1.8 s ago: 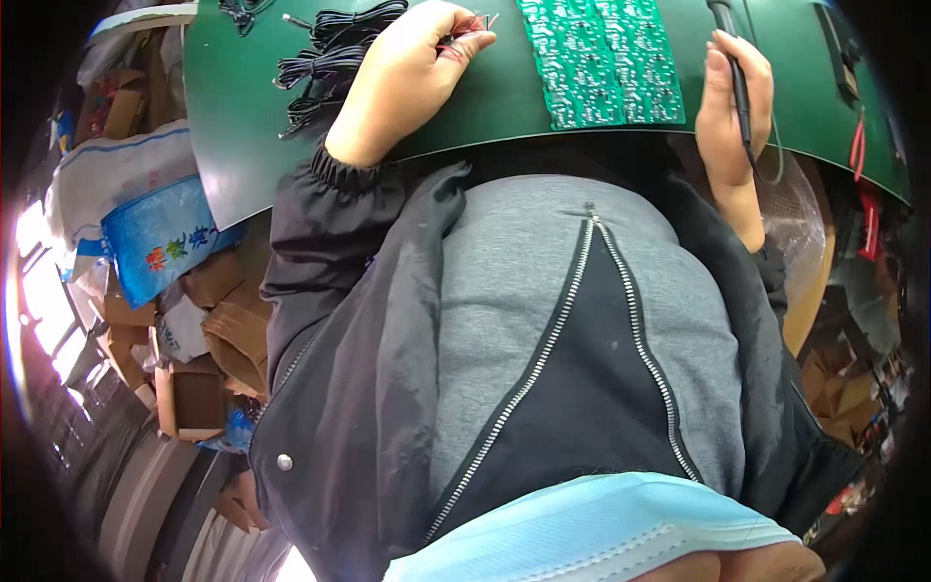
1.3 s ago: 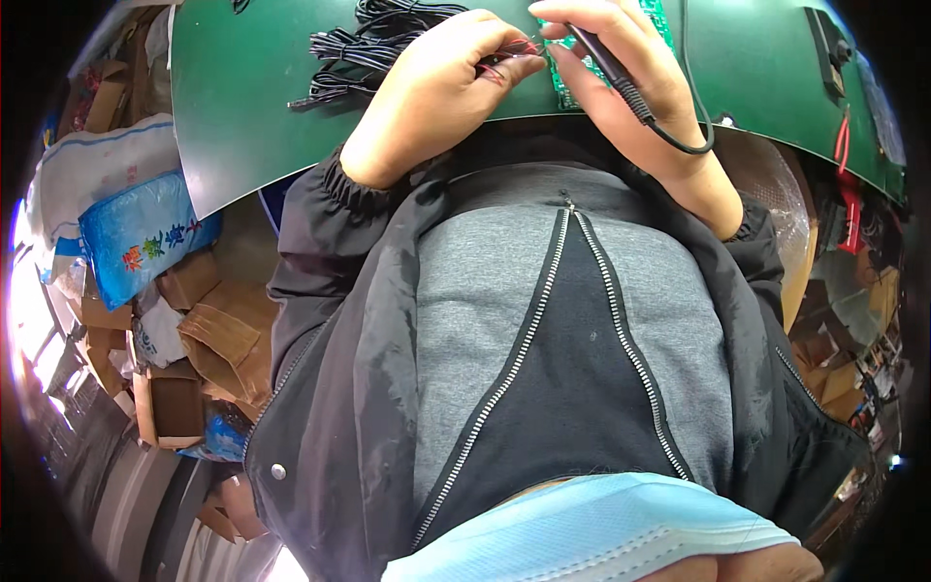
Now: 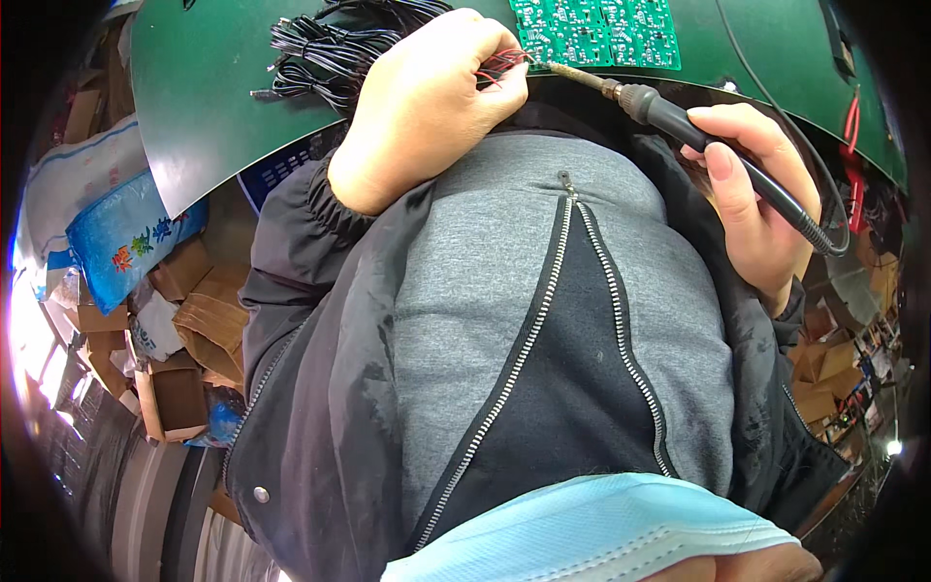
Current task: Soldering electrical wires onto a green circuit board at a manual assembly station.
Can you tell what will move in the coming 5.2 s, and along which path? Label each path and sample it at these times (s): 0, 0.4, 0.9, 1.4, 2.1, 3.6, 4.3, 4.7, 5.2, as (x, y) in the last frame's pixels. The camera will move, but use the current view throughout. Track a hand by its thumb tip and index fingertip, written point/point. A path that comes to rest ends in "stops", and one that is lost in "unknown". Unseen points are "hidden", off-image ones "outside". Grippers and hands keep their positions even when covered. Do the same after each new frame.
black soldering iron: (681, 125) (670, 134) (709, 123) (684, 113) (673, 114) (725, 46) outside outside (592, 5)
bunch of coiled black cables: (342, 55) (340, 54) (340, 54) (335, 54) (337, 53) outside outside (321, 8) (324, 16)
left hand: (519, 73)/(505, 62) (520, 70)/(506, 60) (521, 69)/(511, 61) (503, 56)/(499, 45) (515, 55)/(505, 50) outside outside (480, 20)/(488, 4) (479, 22)/(476, 10)
right hand: (706, 149)/(697, 113) (703, 162)/(685, 127) (737, 149)/(734, 109) (700, 133)/(697, 101) (690, 135)/(684, 102) (762, 72)/(749, 42) outside (533, 1)/outside (560, 14)/outside

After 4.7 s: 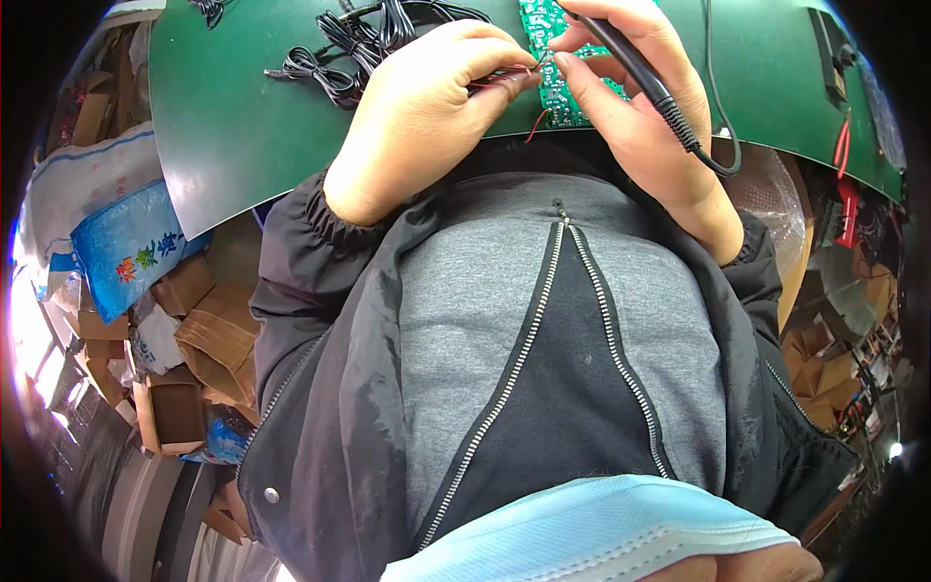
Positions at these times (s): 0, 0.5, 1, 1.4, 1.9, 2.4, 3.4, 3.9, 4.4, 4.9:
black soldering iron: (618, 47) (624, 77) (676, 133) (664, 133) (685, 129) (681, 137) (679, 136) (733, 85) (697, 46) (633, 13)
bunch of coiled black cables: (361, 51) (364, 61) (373, 58) (371, 59) (373, 59) (375, 58) (343, 46) (327, 41) (320, 31) (301, 46)
right hand: (569, 67)/(563, 3) (592, 81)/(579, 28) (704, 156)/(691, 122) (686, 154)/(675, 122) (716, 159)/(703, 124) (712, 164)/(701, 131) (706, 170)/(693, 137) (758, 106)/(749, 73) (623, 49)/outside (586, 31)/outside

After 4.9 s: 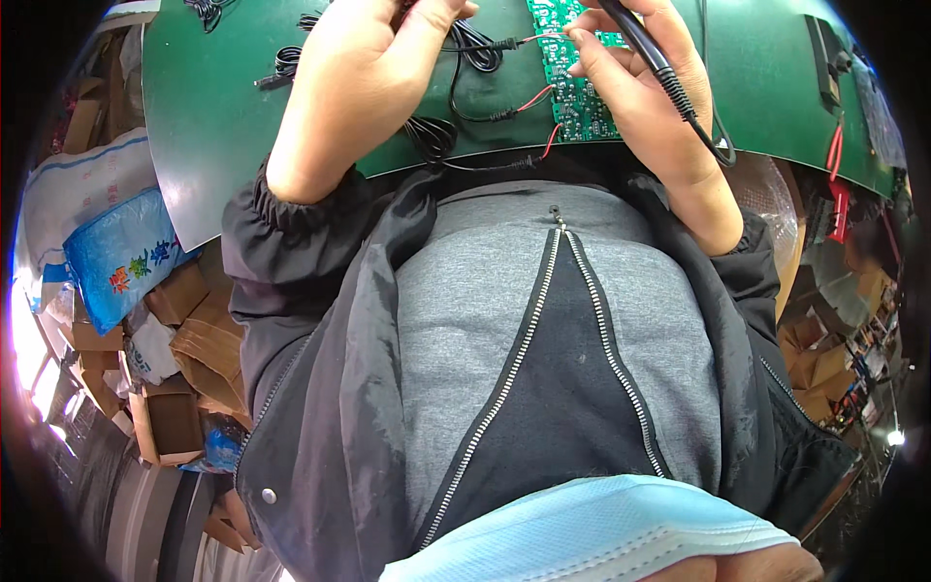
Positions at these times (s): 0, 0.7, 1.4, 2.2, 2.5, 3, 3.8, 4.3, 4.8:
black soldering iron: (626, 22) (702, 52) (659, 96) (660, 97) (695, 78) hidden hidden hidden (677, 107)
bunch of coiled black cables: (298, 55) (354, 48) (346, 47) (342, 45) (341, 44) (352, 27) (354, 33) (359, 30) (352, 46)
left hand: (481, 8)/(477, 2) (531, 52)/(516, 41) (516, 46)/(498, 43) unknown
right hand: (579, 39)/outside (696, 75)/(688, 47) (686, 112)/(671, 82) (682, 118)/(668, 85) (721, 101)/(716, 64) unknown

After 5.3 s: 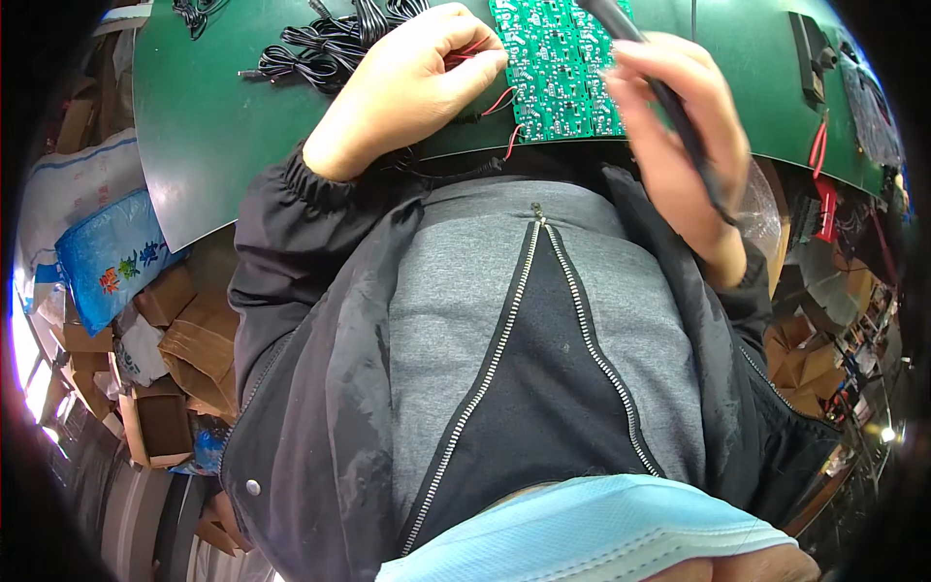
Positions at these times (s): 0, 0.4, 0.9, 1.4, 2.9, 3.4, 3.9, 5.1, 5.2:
black soldering iron: (647, 73) (546, 64) (679, 71) (630, 109) (646, 159) (635, 161) (648, 158) (678, 129) (693, 119)
bunch of coiled black cables: (332, 48) (323, 53) (319, 59) (320, 57) (339, 63) (339, 64) (340, 64) (308, 53) (273, 60)
left hand: (500, 62)/(486, 61) (496, 54)/(479, 58) (497, 61)/(487, 56) (494, 63)/(483, 61) (501, 106)/(498, 97) (503, 106)/(501, 97) (503, 106)/(501, 100) (452, 86)/(460, 71) (439, 33)/(438, 23)
right hand: (620, 78)/(621, 43) (535, 61)/(504, 31) (665, 80)/(662, 48) (654, 124)/(648, 97) (664, 176)/(659, 147) (653, 180)/(649, 152) (663, 178)/(662, 146) (705, 158)/(703, 126) (720, 145)/(710, 107)

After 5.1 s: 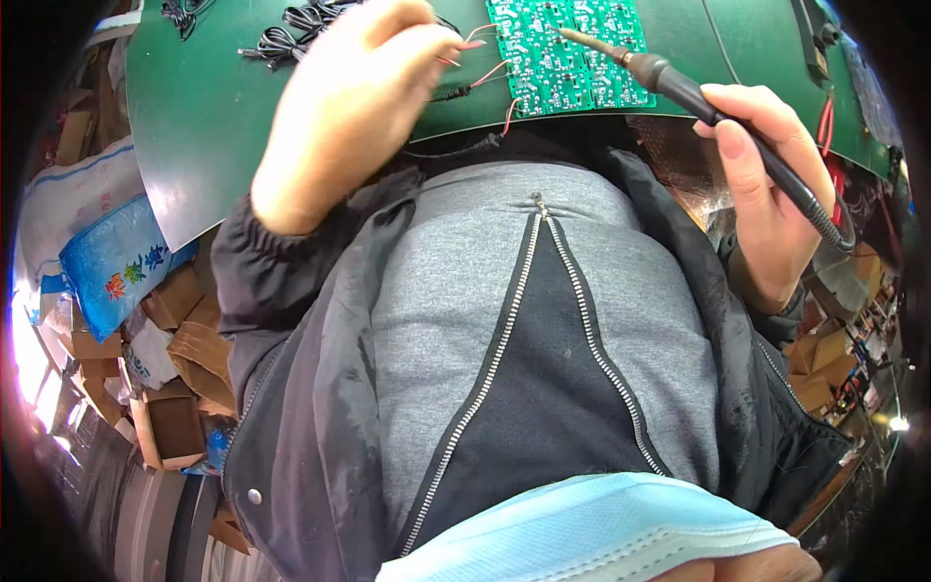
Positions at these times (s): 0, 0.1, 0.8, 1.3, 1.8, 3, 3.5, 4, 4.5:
black soldering iron: (688, 95) (703, 85) (681, 48) (663, 39) (652, 39) (651, 22) (638, 21) (643, 15) (679, 21)
bunch of coiled black cables: (298, 32) (262, 42) (312, 20) (310, 28) (308, 26) (304, 29) (303, 29) (298, 26) (293, 22)
left hand: (448, 59)/(456, 42) (433, 6)/outside (466, 7)/outside outside (491, 4)/(477, 3) outside outside unknown
right hand: (719, 125)/(714, 91) (733, 111)/(720, 73) (700, 67)/(693, 39) (697, 55)/(682, 25) (681, 52)/(662, 27) (686, 41)/(669, 12) (673, 33)/(655, 9) (666, 34)/(650, 8) (714, 39)/(701, 14)

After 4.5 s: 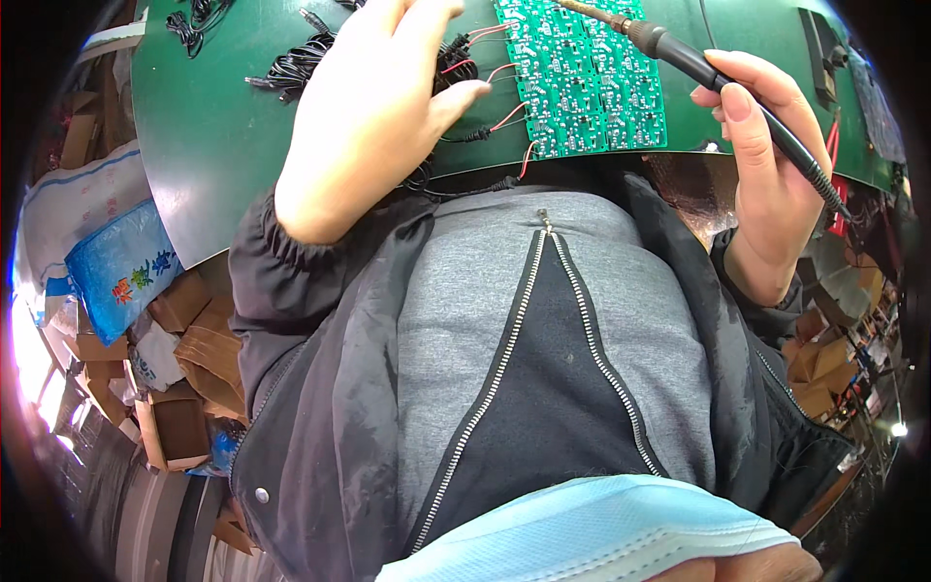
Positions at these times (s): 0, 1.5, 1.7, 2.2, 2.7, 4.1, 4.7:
black soldering iron: (692, 65) (687, 59) (684, 77) (677, 75) (673, 72) hidden hidden
bunch of coiled black cables: (301, 63) (310, 65) (311, 76) (317, 74) (320, 71) (321, 58) (318, 46)
left hand: (490, 37)/(481, 4) (498, 13)/(481, 12) (506, 28)/(485, 25) (511, 29)/(496, 23) (516, 25)/(499, 20) (488, 27)/(483, 12) (494, 9)/(483, 1)
right hand: (727, 87)/(715, 56) (718, 81)/(704, 46) (722, 104)/(703, 67) (710, 97)/(692, 62) (696, 88)/(677, 55) unknown

